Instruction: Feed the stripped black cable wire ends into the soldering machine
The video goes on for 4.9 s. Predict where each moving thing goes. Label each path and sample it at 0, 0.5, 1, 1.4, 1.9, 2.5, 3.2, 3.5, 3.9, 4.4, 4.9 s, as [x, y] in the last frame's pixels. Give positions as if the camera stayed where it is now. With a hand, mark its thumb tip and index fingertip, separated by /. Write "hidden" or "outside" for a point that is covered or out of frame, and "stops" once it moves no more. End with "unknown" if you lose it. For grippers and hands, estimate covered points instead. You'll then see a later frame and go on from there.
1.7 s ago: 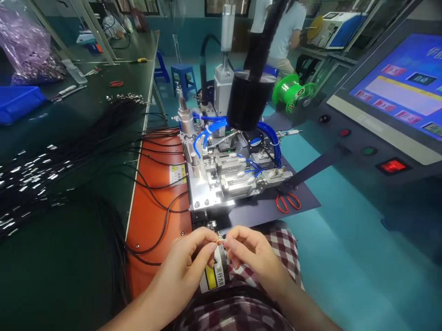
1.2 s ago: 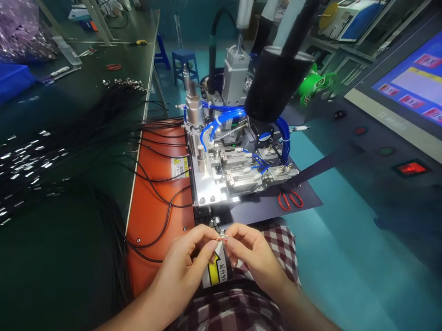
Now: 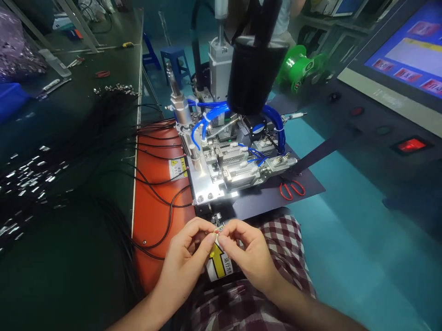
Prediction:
left hand: [218, 234]/[218, 236] [219, 236]/[220, 242] [218, 233]/[217, 239] [218, 232]/[218, 229] [215, 228]/[214, 236] [216, 232]/[215, 238] [217, 233]/[216, 241] [216, 231]/[214, 239] [217, 233]/[214, 241] [218, 234]/[214, 242] [223, 242]/[223, 247]
right hand: [218, 236]/[222, 244] [222, 229]/[214, 229] [226, 217]/[224, 228] [217, 238]/[221, 245] [218, 242]/[220, 247] [220, 236]/[223, 239] [222, 240]/[224, 243] [215, 244]/[219, 250] [220, 236]/[223, 241] [223, 237]/[223, 243] [223, 239]/[230, 247]

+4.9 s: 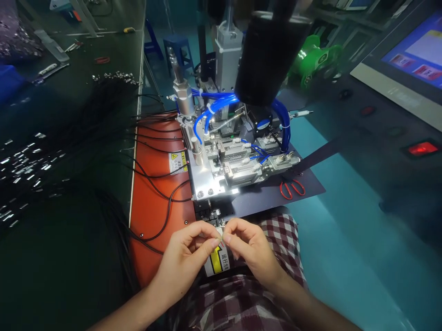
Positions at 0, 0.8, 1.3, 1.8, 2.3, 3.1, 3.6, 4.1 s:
black cable with stripped wire ends: [147, 245] [149, 235] stops
left hand: [221, 238]/[221, 243] [205, 222]/[218, 213] [204, 223]/[217, 214] [205, 221]/[216, 213] stops
right hand: [222, 235]/[228, 243] [221, 209]/[225, 214] [222, 208]/[225, 214] [224, 210]/[226, 216] [224, 211]/[225, 215] [223, 207]/[222, 213] [225, 208]/[223, 214] [224, 205]/[222, 208]

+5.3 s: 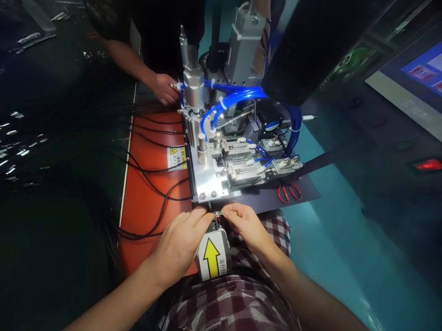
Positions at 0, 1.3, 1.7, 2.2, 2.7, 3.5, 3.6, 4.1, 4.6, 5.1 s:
black cable with stripped wire ends: [140, 236] [141, 236] [141, 236] [140, 237] [137, 237] [141, 211] stops
black cable with stripped wire ends: hidden hidden hidden hidden hidden hidden hidden [120, 268] [141, 257] [139, 252]
left hand: [208, 226]/[215, 219] [203, 227]/[215, 216] [203, 229]/[214, 217] [201, 229]/[214, 220] [180, 250]/[182, 224] [157, 276]/[170, 277] [128, 318]/outside [179, 268]/[190, 257] [231, 238]/[235, 250] [226, 234]/[229, 256]
right hand: [221, 212]/[224, 220] [220, 208]/[223, 217] [220, 207]/[223, 218] [220, 209]/[223, 218] [220, 209]/[222, 218] [248, 214]/[245, 220] [252, 216]/[249, 221] [258, 226]/[235, 235] [250, 226]/[240, 225] [234, 232]/[235, 236]

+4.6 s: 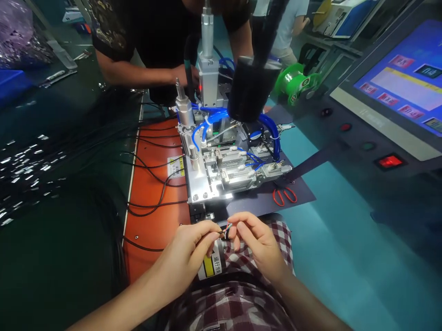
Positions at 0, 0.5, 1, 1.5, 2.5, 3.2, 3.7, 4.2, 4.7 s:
left hand: [220, 232]/[225, 244] [215, 228]/[219, 248] [219, 233]/[218, 238] [220, 235]/[221, 239] [218, 234]/[218, 242] [214, 235]/[214, 239] [217, 236]/[215, 242] [216, 235]/[214, 242] [216, 233]/[216, 237]
right hand: [238, 222]/[229, 222] [223, 228]/[225, 231] [222, 237]/[223, 245] [216, 242]/[221, 250] [222, 235]/[224, 243] [224, 233]/[222, 236] [219, 239]/[219, 239] [215, 241]/[217, 240] [213, 237]/[217, 241]

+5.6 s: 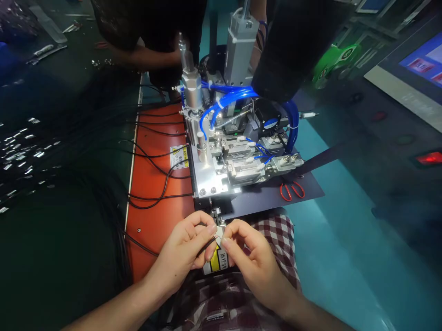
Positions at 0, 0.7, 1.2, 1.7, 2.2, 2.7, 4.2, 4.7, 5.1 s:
black cable with stripped wire ends: [144, 247] [144, 239] stops
left hand: [218, 222]/[215, 235] [204, 219]/[217, 212] [204, 219]/[217, 209] [205, 220]/[217, 211] [205, 221]/[216, 211] [207, 221]/[217, 210] [208, 221]/[215, 215] stops
right hand: [223, 236]/[226, 245] [221, 208]/[226, 214] [222, 207]/[225, 213] [223, 208]/[226, 214] [224, 208]/[225, 214] [224, 208]/[226, 214] [222, 206]/[225, 213] [225, 207]/[224, 212] [226, 207]/[224, 212]

